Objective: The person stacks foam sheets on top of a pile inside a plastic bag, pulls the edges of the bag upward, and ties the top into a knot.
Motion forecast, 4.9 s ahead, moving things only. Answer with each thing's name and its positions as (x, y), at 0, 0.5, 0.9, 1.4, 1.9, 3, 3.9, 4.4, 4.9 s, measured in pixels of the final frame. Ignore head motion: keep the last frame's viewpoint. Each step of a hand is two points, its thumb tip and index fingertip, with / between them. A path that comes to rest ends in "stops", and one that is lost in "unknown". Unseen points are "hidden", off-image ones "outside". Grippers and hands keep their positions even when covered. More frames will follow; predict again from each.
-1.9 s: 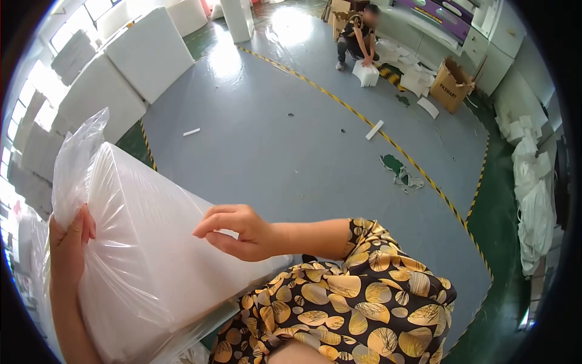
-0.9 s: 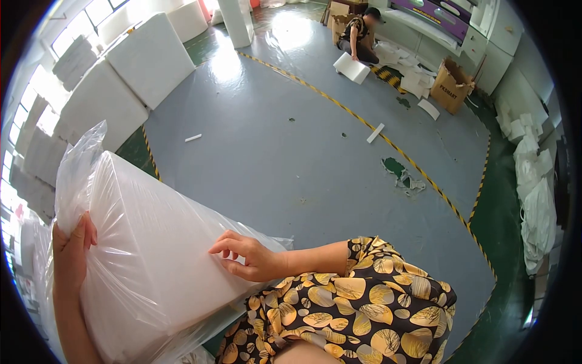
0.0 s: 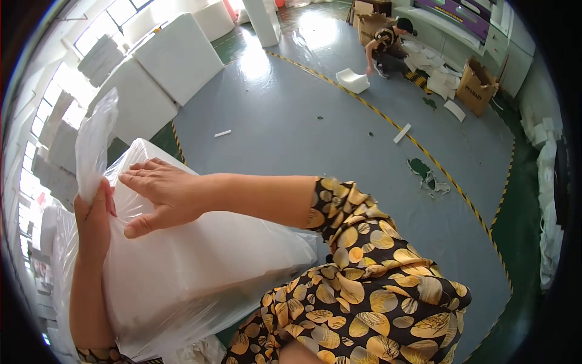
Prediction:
clear plastic bag of white foam sheets: (186, 255) (134, 264) (155, 292) (153, 310) (157, 277) (152, 289) (160, 297) (151, 300) (146, 307)
left hand: (102, 178)/(110, 194) (99, 126)/(105, 125) (113, 174)/(103, 142) (143, 259)/(114, 226) (120, 226)/(129, 220) (127, 213)/(137, 213) (139, 226)/(141, 232) (132, 216)/(137, 225) (127, 213)/(134, 218)
right hand: (130, 236)/(125, 172) (93, 211)/(85, 161) (110, 179)/(103, 170) (84, 247)/(80, 262) (74, 270)/(78, 276) (130, 231)/(113, 216) (136, 214)/(154, 206) (124, 217)/(111, 202) (95, 198)/(106, 228)

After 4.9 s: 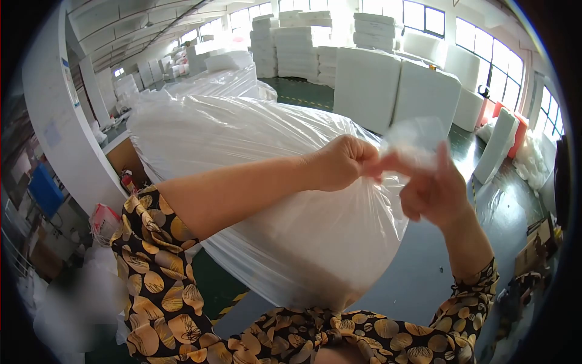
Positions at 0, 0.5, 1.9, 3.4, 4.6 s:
clear plastic bag of white foam sheets: (291, 214) (304, 215) (319, 228) (313, 209) (284, 214)
left hand: (374, 167)/(374, 175) (369, 167)/(368, 165) (360, 162)/(375, 167) (370, 158)/(370, 160) (359, 145)/(360, 147)
right hand: (428, 152)/(387, 161) (394, 153)/(392, 185) (374, 152)/(388, 164) (370, 158)/(373, 146) (371, 149)/(368, 139)

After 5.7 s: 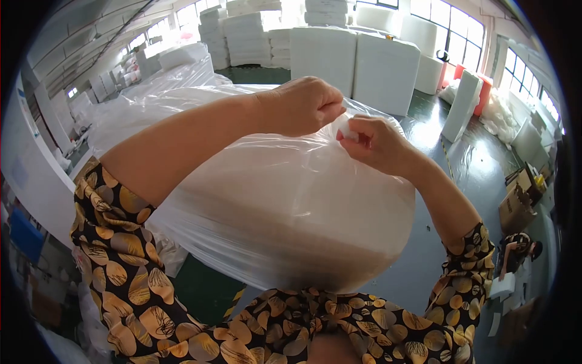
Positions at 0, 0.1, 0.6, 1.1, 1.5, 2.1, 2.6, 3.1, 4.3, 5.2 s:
clear plastic bag of white foam sheets: (291, 196) (290, 196) (290, 188) (281, 199) (231, 184) (160, 163) (140, 149) (149, 146) (119, 123) (104, 102)
left hand: (342, 110)/(317, 113) (354, 96)/(334, 104) (399, 106)/(403, 109) (362, 126)/(365, 115) (161, 118)/(165, 98) (124, 85)/(121, 90) (117, 110)/(121, 100) (123, 114)/(125, 108) (113, 81)/(112, 81) (110, 49)/(114, 47)
right hand: (343, 144)/(355, 143) (351, 118)/(360, 121) (403, 62)/(379, 72) (410, 68)/(412, 100) (355, 89)/(350, 73) (188, 128)/(210, 107) (140, 121)/(164, 105) (160, 80)/(168, 74) (130, 104)/(134, 102) (109, 87)/(124, 85)

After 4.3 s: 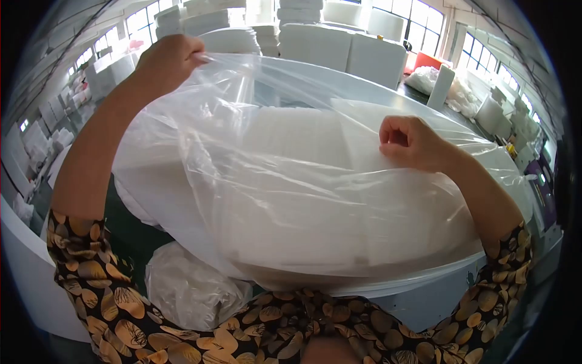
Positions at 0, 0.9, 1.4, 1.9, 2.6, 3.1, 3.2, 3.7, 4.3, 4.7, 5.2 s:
clear plastic bag of white foam sheets: (341, 187) (346, 138) (350, 163) (424, 202) (425, 222) (408, 237) (409, 244) (383, 205) (315, 152) (313, 152) (311, 119)
left hand: (207, 66)/(194, 66) outside outside outside (378, 137)/(364, 115) (363, 38)/(369, 48) (368, 38)/(371, 52) (370, 44)/(346, 80) outside/(165, 47) (245, 45)/(236, 106) (283, 24)/(280, 70)
right hand: (384, 150)/(381, 144) (351, 93)/(353, 98) (368, 77)/(372, 32) (358, 63)/(374, 57) (337, 47)/(341, 56) (297, 28)/(307, 13) (336, 23)/outside (440, 272)/(435, 265) (401, 204)/(392, 194) (379, 157)/(363, 154) (369, 106)/(347, 107)

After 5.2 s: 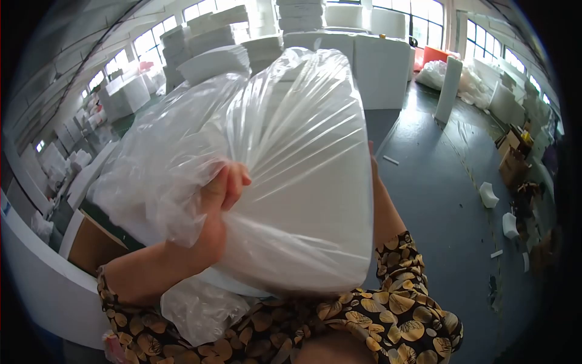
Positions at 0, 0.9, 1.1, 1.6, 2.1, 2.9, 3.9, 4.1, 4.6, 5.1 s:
clear plastic bag of white foam sheets: (296, 182) (269, 241) (272, 246) (296, 211) (320, 276) (331, 276) (296, 211) (302, 210) stops
left hand: (217, 160)/(227, 201) (365, 98)/(406, 81) (412, 158)/(443, 144) (276, 271)/(302, 207) (332, 283)/(350, 264) (354, 235)/(340, 248) (260, 104)/(264, 105) (260, 90)/(263, 93) (252, 69)/(260, 79) (263, 70)/(260, 63)
right hand: (367, 142)/(346, 142) (333, 226)/(318, 130) (336, 213)/(319, 172) (292, 244)/(283, 215) (269, 269)/(257, 255) (429, 245)/(430, 207) outside (339, 345)/(339, 344) (338, 341)/(338, 340) (328, 348)/(327, 348)

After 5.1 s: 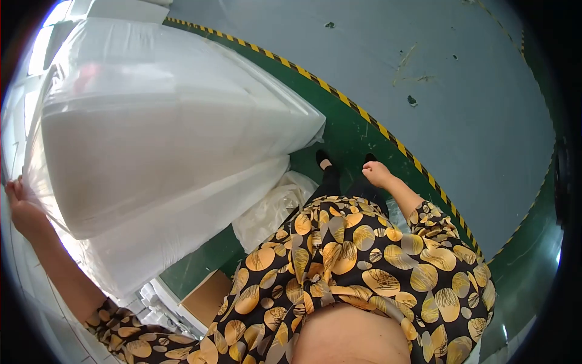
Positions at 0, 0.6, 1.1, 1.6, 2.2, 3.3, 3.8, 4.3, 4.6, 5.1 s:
clear plastic bag of white foam sheets: (168, 123) (107, 179) (212, 184) (226, 186) (241, 229) (202, 183) (175, 229) (194, 244) (157, 260) (126, 175)
right hand: (364, 171)/(365, 170) (189, 60)/(160, 32) (73, 203)/(42, 186) (79, 245)/(53, 224) (79, 280)/(60, 257) unknown

